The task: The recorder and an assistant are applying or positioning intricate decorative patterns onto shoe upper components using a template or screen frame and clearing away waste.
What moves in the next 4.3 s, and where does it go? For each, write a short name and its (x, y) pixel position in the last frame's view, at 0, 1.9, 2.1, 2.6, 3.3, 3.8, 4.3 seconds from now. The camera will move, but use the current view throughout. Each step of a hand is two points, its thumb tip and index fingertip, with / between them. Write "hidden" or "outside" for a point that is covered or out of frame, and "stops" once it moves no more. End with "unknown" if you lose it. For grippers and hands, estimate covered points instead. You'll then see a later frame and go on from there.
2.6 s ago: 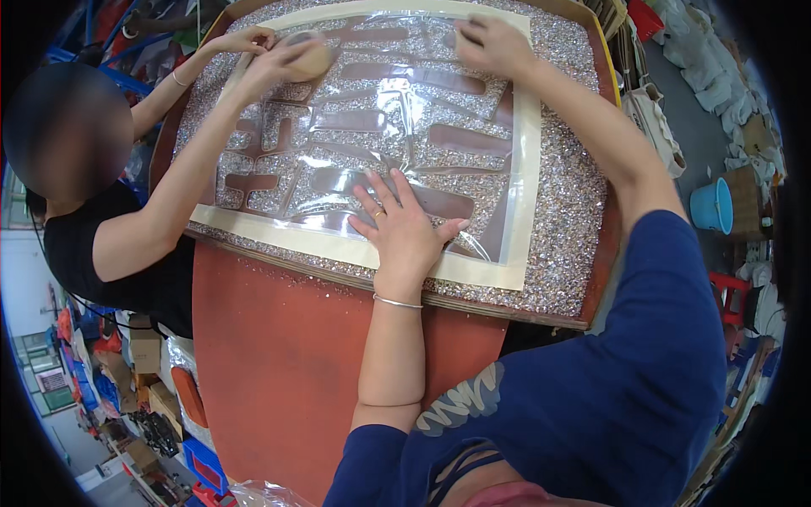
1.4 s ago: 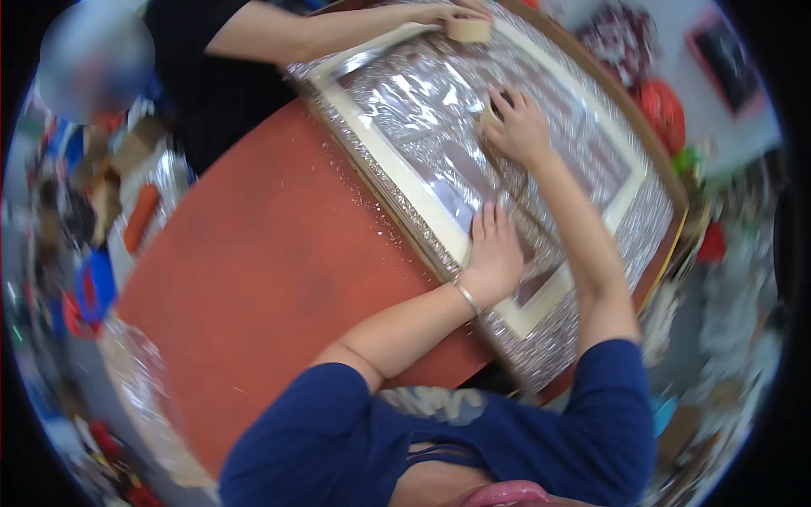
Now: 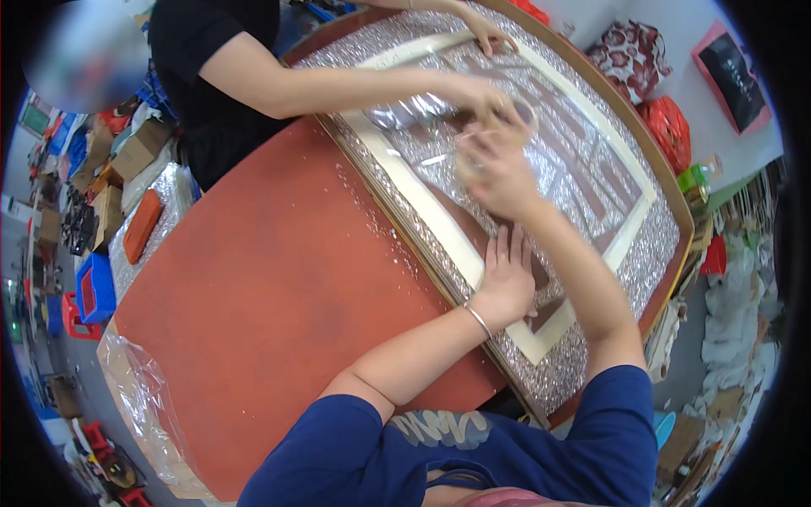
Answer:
roll of beige masking tape: (475, 158) (531, 276) (622, 203) (549, 133) (505, 168) (509, 123) (611, 158)
left hand: (533, 309)/(528, 243) (490, 255)/(471, 179) (501, 258)/(501, 207) (533, 299)/(548, 274) (528, 315)/(541, 257) stops
right hand: (480, 169)/(475, 133) (545, 273)/(547, 247) (614, 210)/(630, 182) (533, 145)/(540, 114) (502, 179)/(502, 145) (503, 133)/(506, 104) (602, 159)/(616, 137)

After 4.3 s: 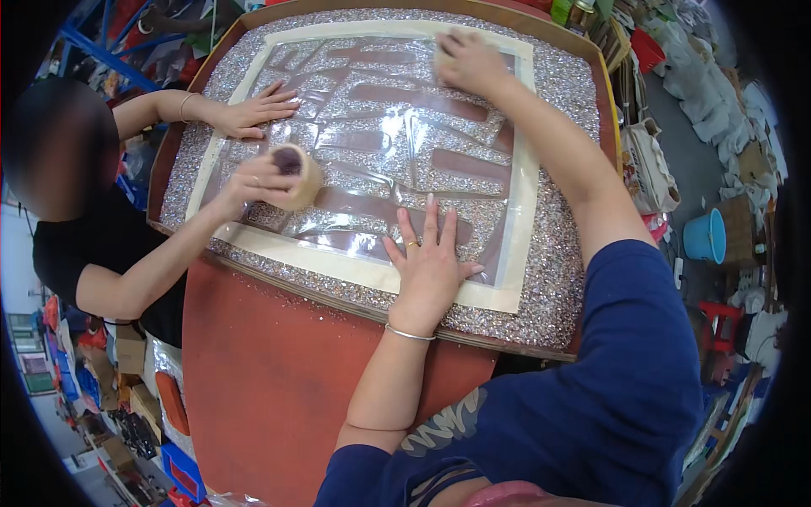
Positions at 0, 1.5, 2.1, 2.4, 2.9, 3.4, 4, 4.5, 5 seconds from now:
roll of beige masking tape: (451, 58) (329, 205) (463, 70) (449, 244) (440, 193) (433, 52) (554, 50) (580, 83) (580, 83)
brown stencil with cream border: (383, 142) (383, 142) (383, 142) (383, 142) (383, 142) (383, 142) (383, 142) (383, 142) (360, 139)
clear film with rhinestone patterns: (383, 142) (383, 142) (383, 142) (383, 142) (383, 142) (383, 142) (383, 142) (383, 142) (360, 139)
left hand: (477, 270)/(449, 212) (487, 249)/(462, 211) (479, 252)/(442, 205) (402, 240)/(374, 201) (422, 238)/(383, 194) unknown
right hand: (442, 67)/(439, 36) (346, 207)/(315, 184) (454, 83)/(449, 49) (462, 263)/(428, 233) (452, 220)/(424, 180) (430, 60)/(429, 28) (543, 56)/(541, 29) (530, 66)/(530, 59) (517, 52)/(521, 42)

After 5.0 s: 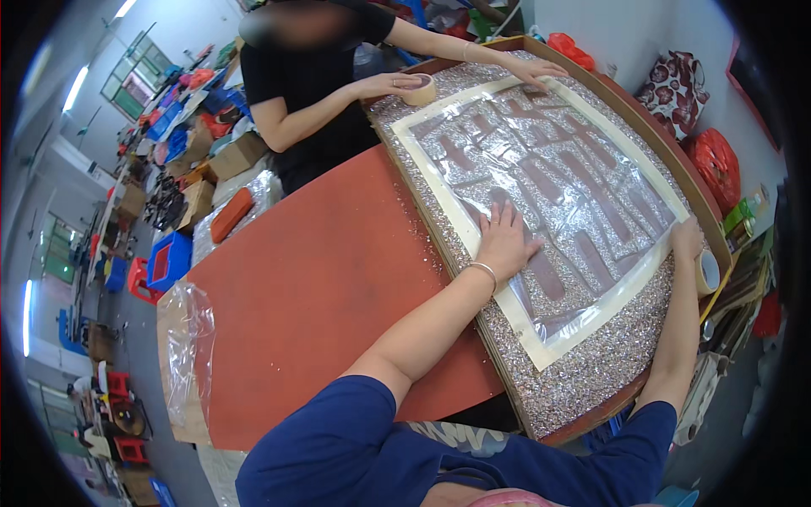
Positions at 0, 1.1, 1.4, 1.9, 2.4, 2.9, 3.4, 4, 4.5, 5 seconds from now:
brown stencil with cream border: (542, 190) (596, 141) (643, 83) (554, 86) (480, 99) (318, 262) (355, 280) (365, 277) (361, 272) (343, 300)
clear film with rhinestone patterns: (542, 190) (597, 143) (639, 81) (566, 84) (477, 100) (263, 317) (277, 339) (282, 354) (282, 362) (282, 362)
left hand: (540, 242)/(515, 212) (580, 270)/(558, 226) (549, 221)/(548, 205) (595, 200)/(579, 206) (439, 141)/(477, 136) (231, 361)/(258, 340) (263, 421)/(283, 415) (275, 416)/(283, 415) (276, 420)/(275, 424) (265, 425)/(257, 414)
right hand: (682, 224)/(691, 219) (726, 98)/(718, 93) unknown

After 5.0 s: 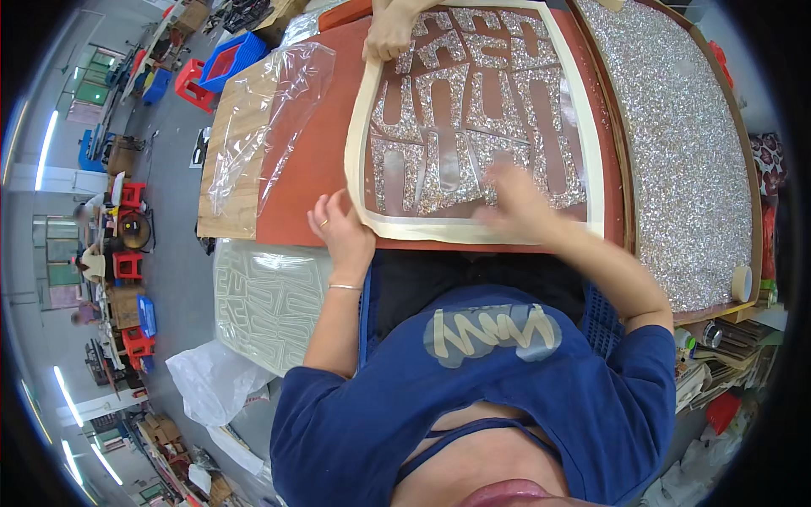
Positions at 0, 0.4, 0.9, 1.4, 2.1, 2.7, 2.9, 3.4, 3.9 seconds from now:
brown stencil with cream border: (471, 120) (495, 128) (515, 108) (496, 111) (471, 105) (485, 109) (492, 102) (523, 95) (467, 119)
left hand: (358, 214)/(353, 198) (396, 227)/(390, 212) (413, 235)/(399, 206) (406, 195)/(393, 194) (436, 131)/(439, 126) (487, 162)/(487, 152) (497, 173)/(491, 148) (499, 195)/(494, 158) (522, 227)/(530, 201)
right hand: (489, 210)/(491, 178) (425, 243)/(434, 226) (544, 156)/(544, 157) (502, 194)/(488, 173) (450, 125)/(455, 129) (497, 246)/(506, 204) (520, 213)/(520, 198) (570, 165)/(566, 164) (552, 206)/(554, 196)

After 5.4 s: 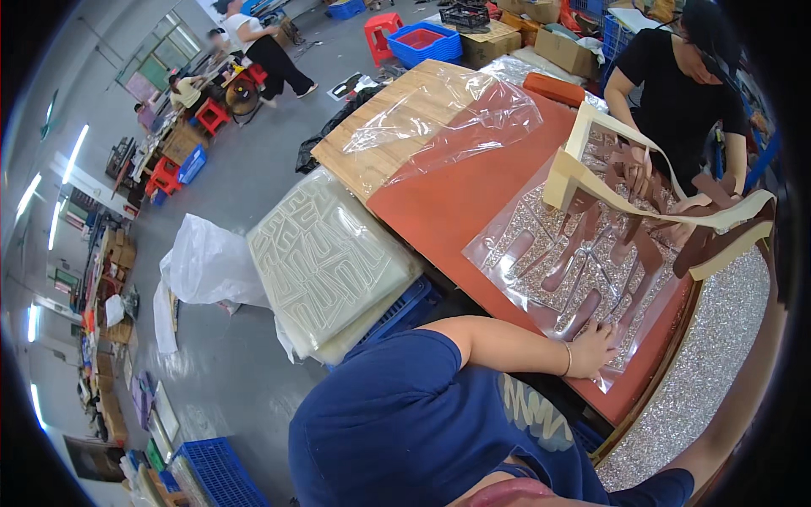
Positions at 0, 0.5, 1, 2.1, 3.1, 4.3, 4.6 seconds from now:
brown stencil with cream border: hidden (660, 187) (660, 191) (656, 169) (676, 182) (683, 194) (739, 185)

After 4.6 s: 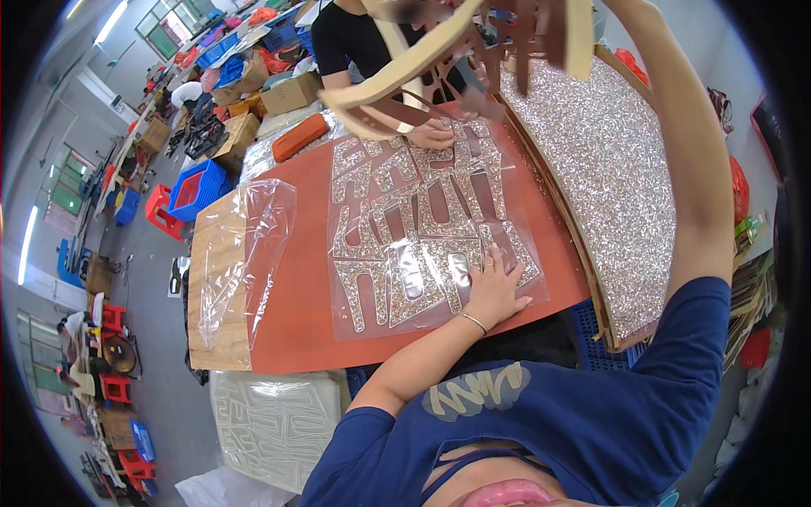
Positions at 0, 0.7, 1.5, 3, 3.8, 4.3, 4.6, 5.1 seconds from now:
brown stencil with cream border: (475, 44) (606, 163) (586, 185) stops
left hand: (526, 301)/(519, 265) (526, 300)/(517, 266) (356, 304)/(353, 297) (387, 335)/(382, 333) (364, 341)/(357, 331) (374, 341)/(369, 334) (355, 345)/(352, 334) (404, 341)/(395, 331)
right hand: outside (699, 141)/(691, 126) (548, 265)/(548, 254) (404, 316)/(395, 312) (412, 328)/(393, 314) (406, 339)/(403, 329) (567, 259)/(565, 258) (630, 284)/(629, 277)

